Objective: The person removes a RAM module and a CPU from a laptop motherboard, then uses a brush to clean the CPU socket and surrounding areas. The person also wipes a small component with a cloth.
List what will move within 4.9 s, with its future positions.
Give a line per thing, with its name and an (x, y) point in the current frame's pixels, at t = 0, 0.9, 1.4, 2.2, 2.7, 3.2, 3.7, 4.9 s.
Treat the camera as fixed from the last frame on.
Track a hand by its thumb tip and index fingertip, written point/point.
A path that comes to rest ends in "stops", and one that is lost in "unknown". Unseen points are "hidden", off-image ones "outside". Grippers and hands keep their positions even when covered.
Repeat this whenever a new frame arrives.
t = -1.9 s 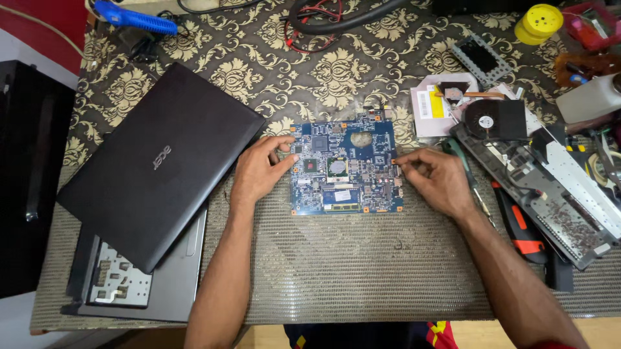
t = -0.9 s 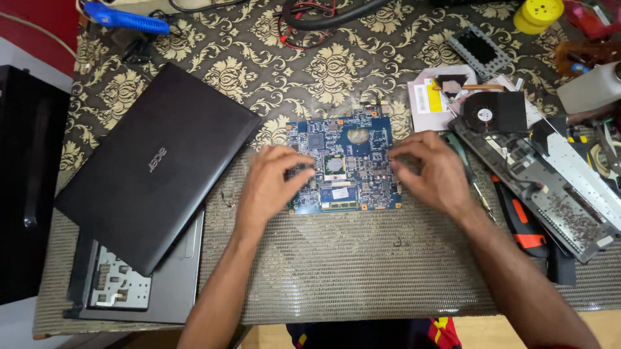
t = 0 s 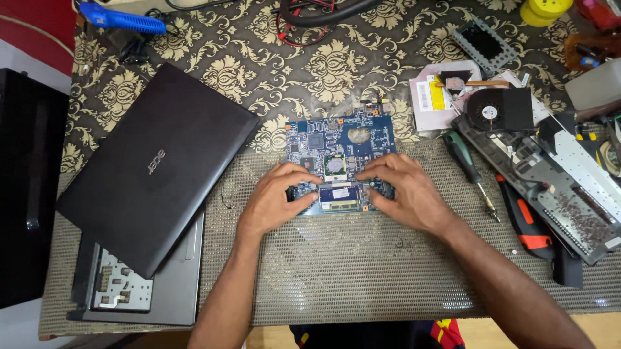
blue RAM module: (339, 194) (335, 197) (404, 149) (413, 161) stops
green RAM module: (340, 206) (340, 206) (340, 206) (340, 206) (340, 206) (338, 203) (398, 157) (433, 147)
left hand: (316, 199)/(319, 183) (320, 204)/(321, 186) (320, 204)/(321, 185) (325, 210)/(322, 186) (316, 209)/(320, 185) stops
right hand: (368, 191)/(359, 181) (354, 200)/(358, 207) (417, 148)/(420, 153) (361, 199)/(363, 181) (368, 197)/(361, 179) (350, 212)/(358, 215) (408, 170)/(414, 173) (440, 150)/(447, 147)

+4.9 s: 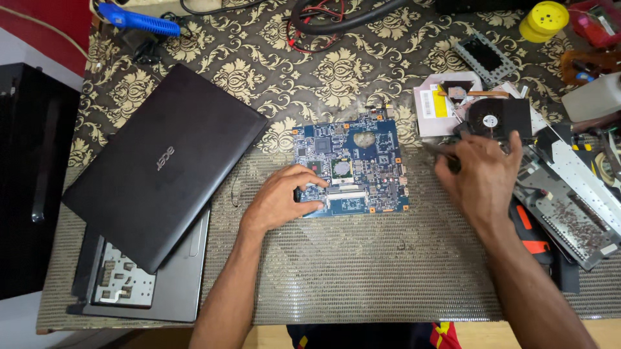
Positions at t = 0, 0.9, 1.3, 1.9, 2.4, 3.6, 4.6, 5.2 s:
green RAM module: (437, 151) (427, 165) stops
right hand: (443, 156)/(449, 153) (407, 184)/(404, 175) (408, 183)/(405, 174) (407, 183)/(404, 175) (407, 183)/(403, 175) (445, 163)/(439, 153) outside outside

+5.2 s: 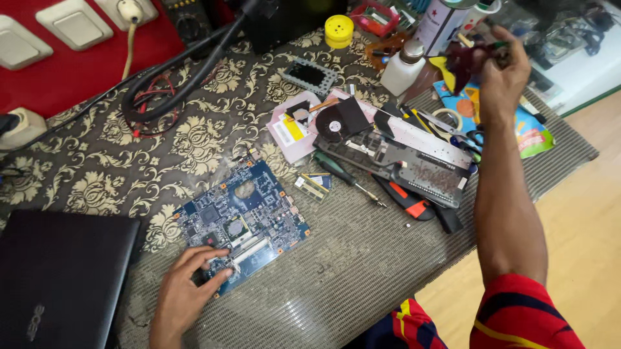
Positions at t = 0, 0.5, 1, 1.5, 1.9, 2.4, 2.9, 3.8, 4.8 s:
metal tweezers: hidden hidden hidden hidden hidden hidden hidden (346, 160) (321, 195)
laptop keyboard with metal backing: (400, 165) (400, 165) (392, 161) (395, 152) (388, 146) (403, 151) (405, 152) (405, 135) (405, 135)
dark red and yellow cloth bundle: (466, 64) (436, 84) stops
right hand: (481, 55)/(491, 30) (466, 100)/(432, 75) (360, 179)/(354, 121) (371, 161)/(354, 127) (374, 145)/(358, 124) (359, 167)/(355, 163) (363, 162)/(360, 162) (347, 123)/(346, 115) (315, 182)/(298, 174)

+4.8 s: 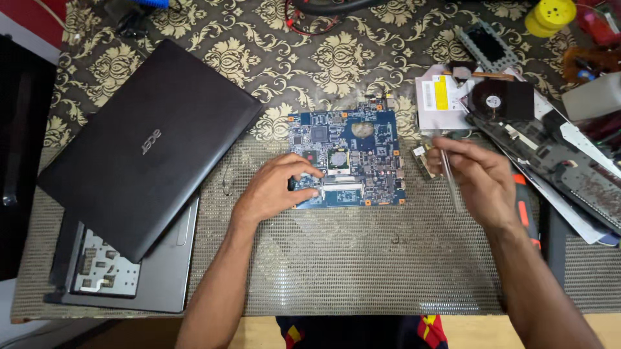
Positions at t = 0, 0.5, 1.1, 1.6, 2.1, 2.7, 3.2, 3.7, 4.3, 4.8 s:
metal tweezers: (449, 174) (385, 187) (367, 190) (353, 181) (359, 163) (331, 170) (347, 165) (392, 180) (366, 179) (349, 176)
right hand: (453, 159)/(438, 141) (364, 185)/(354, 175) (358, 189)/(347, 180) (360, 195)/(349, 194) (349, 174)/(343, 173) (332, 176)/(328, 180) (343, 172)/(338, 170) (391, 184)/(370, 182) (361, 179)/(351, 176) (364, 187)/(349, 183)

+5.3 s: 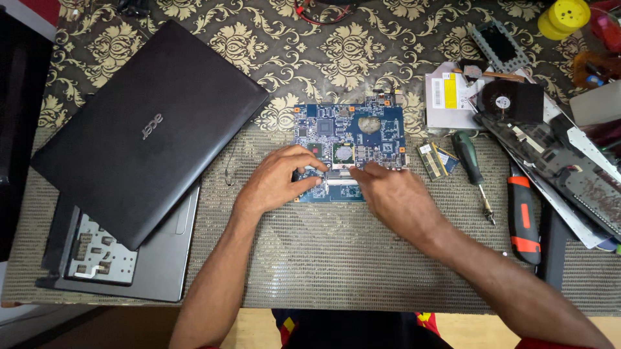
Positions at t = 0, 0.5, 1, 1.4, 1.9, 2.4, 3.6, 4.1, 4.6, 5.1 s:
metal tweezers: (353, 171) (371, 179) (352, 170) (354, 164) (352, 161) (357, 151) (430, 218) stops
right hand: (370, 182)/(356, 181) (369, 183)/(357, 178) (365, 175)/(356, 179) (376, 168)/(366, 172) (377, 154)/(363, 163) (368, 158)/(360, 160) (353, 146)/(345, 146) (350, 145)/(347, 145) (348, 140)/(348, 142) (345, 137)/(350, 146)

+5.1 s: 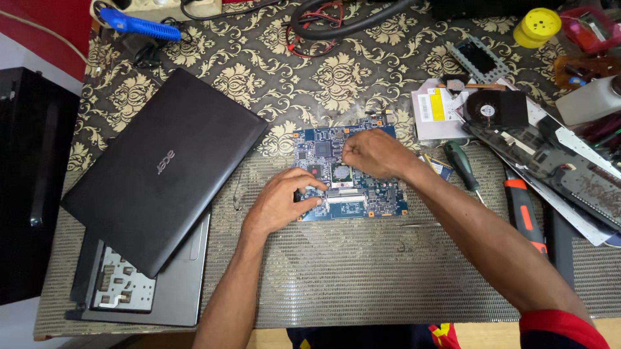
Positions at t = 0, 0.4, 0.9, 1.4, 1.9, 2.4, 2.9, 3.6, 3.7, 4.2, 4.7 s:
metal tweezers: (425, 225) (425, 225) (425, 225) (426, 224) (356, 183) (353, 183) (345, 183) (335, 180) (335, 181) (341, 183) (335, 179)
right hand: (342, 156)/(348, 164) (339, 159)/(346, 165) (406, 205)/(399, 197) (435, 234)/(412, 223) (360, 184)/(353, 183) (359, 182)/(355, 182) (364, 184)/(356, 187) (360, 181)/(355, 182) (359, 182)/(355, 183) (361, 187)/(358, 190) (358, 178)/(356, 181)

